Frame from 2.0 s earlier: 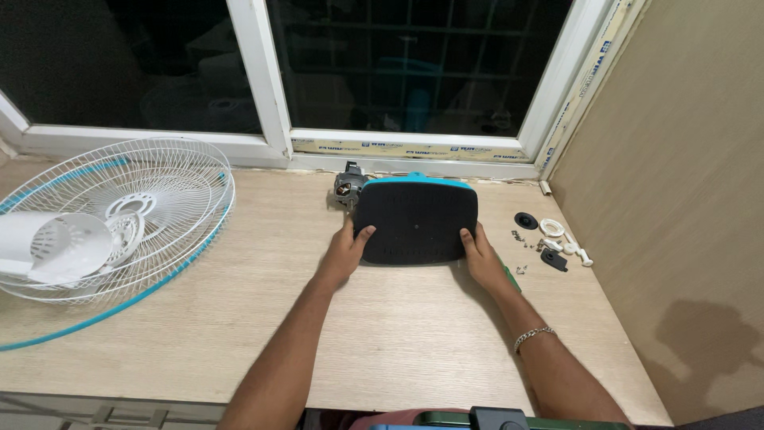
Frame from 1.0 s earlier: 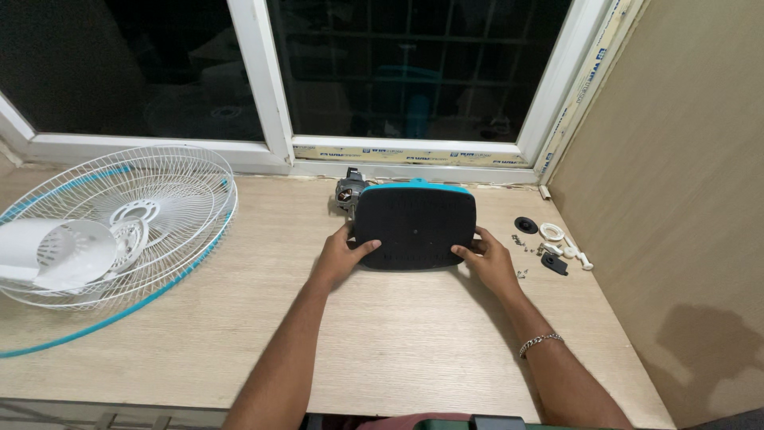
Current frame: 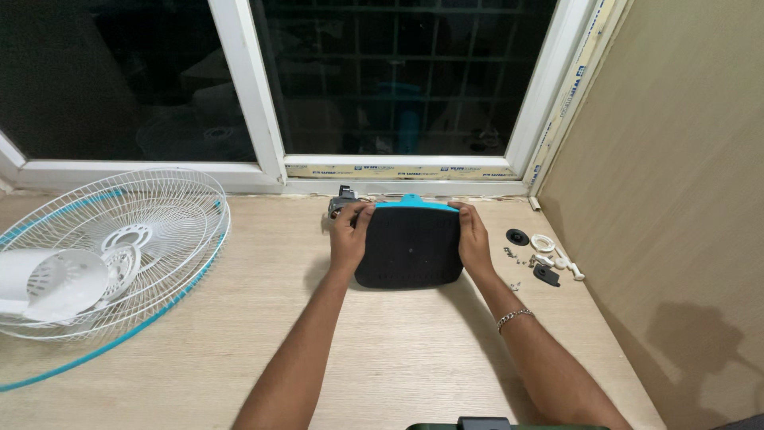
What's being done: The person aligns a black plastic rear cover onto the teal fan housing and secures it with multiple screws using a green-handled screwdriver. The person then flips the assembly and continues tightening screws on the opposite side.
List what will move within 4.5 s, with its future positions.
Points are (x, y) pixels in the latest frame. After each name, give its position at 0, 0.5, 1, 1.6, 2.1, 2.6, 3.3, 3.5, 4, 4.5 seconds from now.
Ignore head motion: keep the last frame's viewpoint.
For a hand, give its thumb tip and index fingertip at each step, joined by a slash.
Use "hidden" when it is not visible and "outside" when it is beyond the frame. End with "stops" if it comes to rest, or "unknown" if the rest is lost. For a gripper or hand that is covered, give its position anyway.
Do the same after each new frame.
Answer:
small silver screw: hidden hidden hidden hidden (529, 265) (490, 226) (465, 224) (464, 222) (461, 223) hidden
left hand: (373, 209)/(373, 205) (380, 232)/(362, 225) (390, 233)/(363, 214) (472, 241)/(466, 203) (474, 252)/(462, 218) (464, 242)/(463, 212) (455, 226)/(456, 211) (456, 227)/(456, 211) (456, 228)/(456, 213) (461, 230)/(455, 218)
right hand: (465, 208)/(451, 205) (451, 233)/(453, 235) (475, 234)/(473, 233) (533, 284)/(529, 276) (529, 270)/(532, 269) (494, 227)/(492, 223) (471, 225)/(467, 222) (468, 226)/(466, 223) (463, 223)/(464, 220) (472, 220)/(473, 225)

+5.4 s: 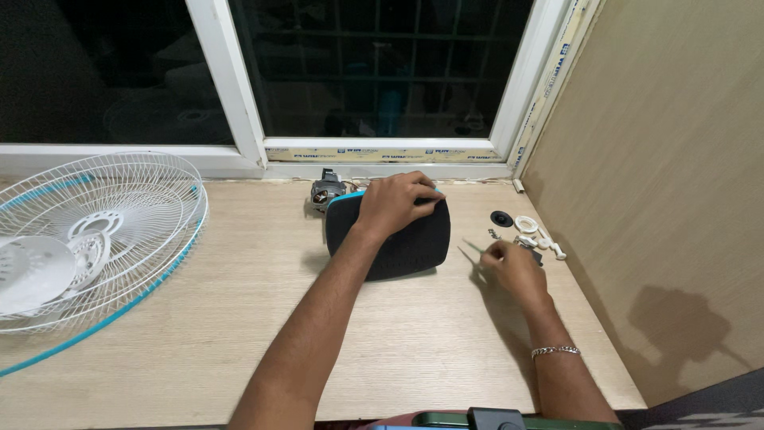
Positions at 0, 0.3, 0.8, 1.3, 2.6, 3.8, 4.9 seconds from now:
green-handled screwdriver: (483, 254) (490, 203) (483, 211) (465, 231) (461, 225) (453, 222) (454, 220)
right hand: (483, 259)/(489, 258) (493, 207)/(491, 207) (481, 210)/(488, 204) (455, 229)/(469, 220) (447, 223)/(463, 215) (452, 233)/(448, 223) (454, 230)/(453, 223)

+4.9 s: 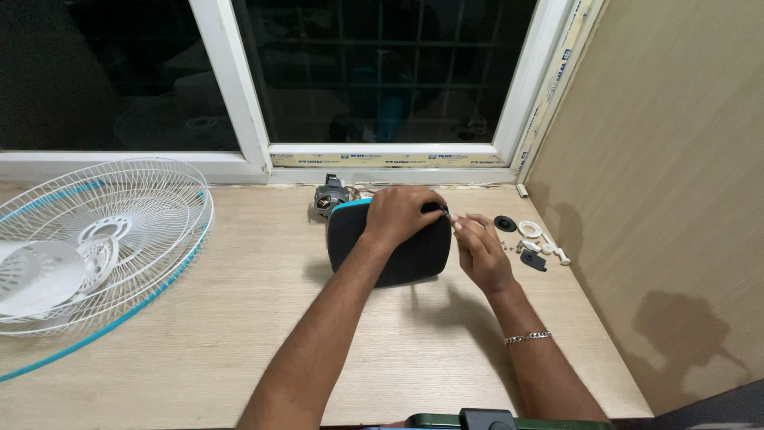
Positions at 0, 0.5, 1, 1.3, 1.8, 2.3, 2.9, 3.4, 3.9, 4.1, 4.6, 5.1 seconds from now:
left hand: (441, 214)/(440, 205) (444, 217)/(441, 208) (443, 213)/(440, 204) (443, 214)/(441, 207) (441, 214)/(438, 207) (437, 212)/(434, 206) (437, 208)/(435, 203) (434, 212)/(428, 192) (436, 205)/(431, 201) stops
right hand: (456, 234)/(454, 226) (451, 230)/(463, 225) (451, 235)/(449, 230) (438, 247)/(443, 230) (451, 238)/(451, 234) (448, 233)/(458, 232) (449, 227)/(464, 223) (452, 222)/(456, 213) (458, 217)/(468, 214) (459, 227)/(463, 211) (456, 230)/(452, 222) (450, 240)/(449, 227)

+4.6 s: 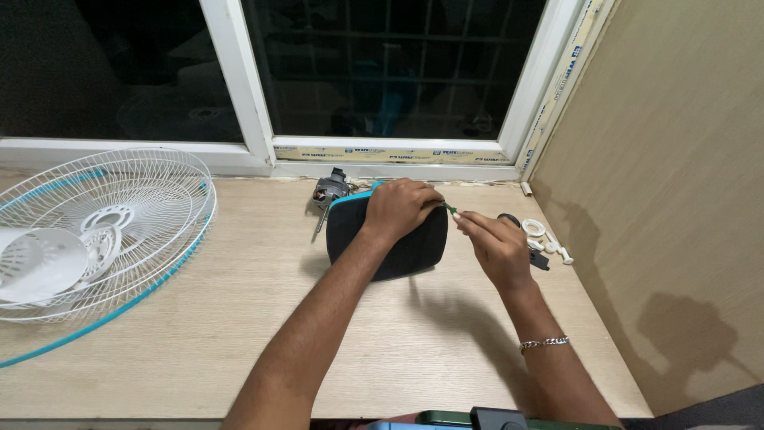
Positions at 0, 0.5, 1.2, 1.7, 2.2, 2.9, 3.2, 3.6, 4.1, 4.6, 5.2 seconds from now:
green-handled screwdriver: (454, 211) (462, 222) (460, 223) (539, 202) (507, 254) (506, 258) (500, 251) (495, 243) (463, 221) (408, 207) (397, 224)
small silver screw: hidden hidden hidden hidden hidden hidden hidden hidden (443, 220) (379, 206) (367, 219)
left hand: (438, 203)/(437, 199) (441, 206)/(438, 194) (445, 208)/(437, 199) (465, 194)/(455, 174) (415, 211)/(425, 179) (332, 114)/(335, 86) (421, 90)/(422, 64) (551, 170)/(556, 138) (457, 179)/(463, 156) (356, 210)/(355, 195) (342, 221)/(351, 205)
right hand: (461, 226)/(457, 218) (453, 236)/(453, 223) (447, 221)/(461, 217) (536, 190)/(541, 194) (492, 265)/(497, 264) (495, 271)/(499, 268) (493, 267)/(496, 263) (486, 250)/(486, 246) (447, 220)/(449, 216) (390, 209)/(385, 205) (375, 219)/(373, 215)

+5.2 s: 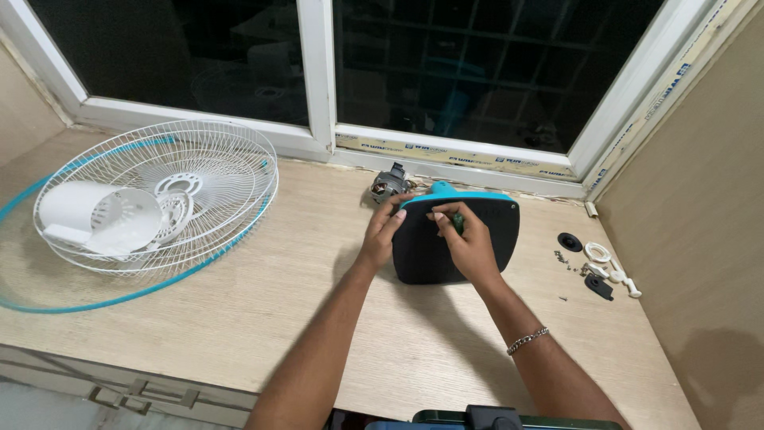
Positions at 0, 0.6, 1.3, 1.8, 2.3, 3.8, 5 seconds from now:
green-handled screwdriver: (458, 223) (448, 222) (470, 219) (465, 238) (461, 241) (455, 239) (433, 235)
left hand: (401, 213)/(411, 199) (412, 218)/(415, 202) (426, 225)/(418, 209) (420, 219)/(420, 207) (421, 216)/(421, 207) (422, 216)/(420, 205) (416, 216)/(417, 209)
right hand: (437, 216)/(434, 212) (426, 215)/(424, 214) (458, 214)/(451, 211) (485, 221)/(473, 227) (472, 233)/(466, 236) (451, 243)/(456, 234) (427, 237)/(433, 228)

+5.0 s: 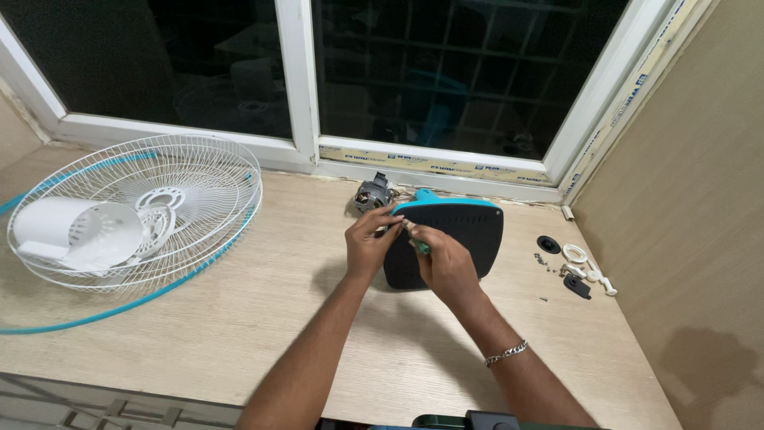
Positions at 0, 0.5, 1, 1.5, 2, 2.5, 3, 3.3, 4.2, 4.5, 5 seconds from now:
teal fan housing with black cover: (443, 245) (441, 243) (442, 242) (441, 244) (441, 245) (440, 244) (440, 242) (441, 242) (465, 242) (461, 240) (445, 240)
green-handled screwdriver: (418, 242) (396, 235) (399, 235) (404, 234) (406, 234) (408, 233) (406, 230) (407, 226) (421, 239) (486, 216) (444, 230)
left hand: (401, 224)/(402, 217) (399, 225)/(397, 213) (399, 225)/(395, 210) (397, 225)/(394, 209) (395, 224)/(394, 210) (393, 224)/(391, 210) (394, 222)/(392, 208) (397, 223)/(396, 208) (431, 239)/(421, 208) (435, 246)/(419, 202) (411, 233)/(401, 203)
right hand: (412, 244)/(418, 235) (399, 250)/(385, 246) (399, 260)/(388, 256) (408, 259)/(401, 255) (407, 257)/(398, 254) (411, 253)/(404, 245) (412, 251)/(406, 250) (407, 255)/(407, 234) (420, 241)/(425, 231) (486, 214)/(493, 212) (448, 236)/(440, 227)

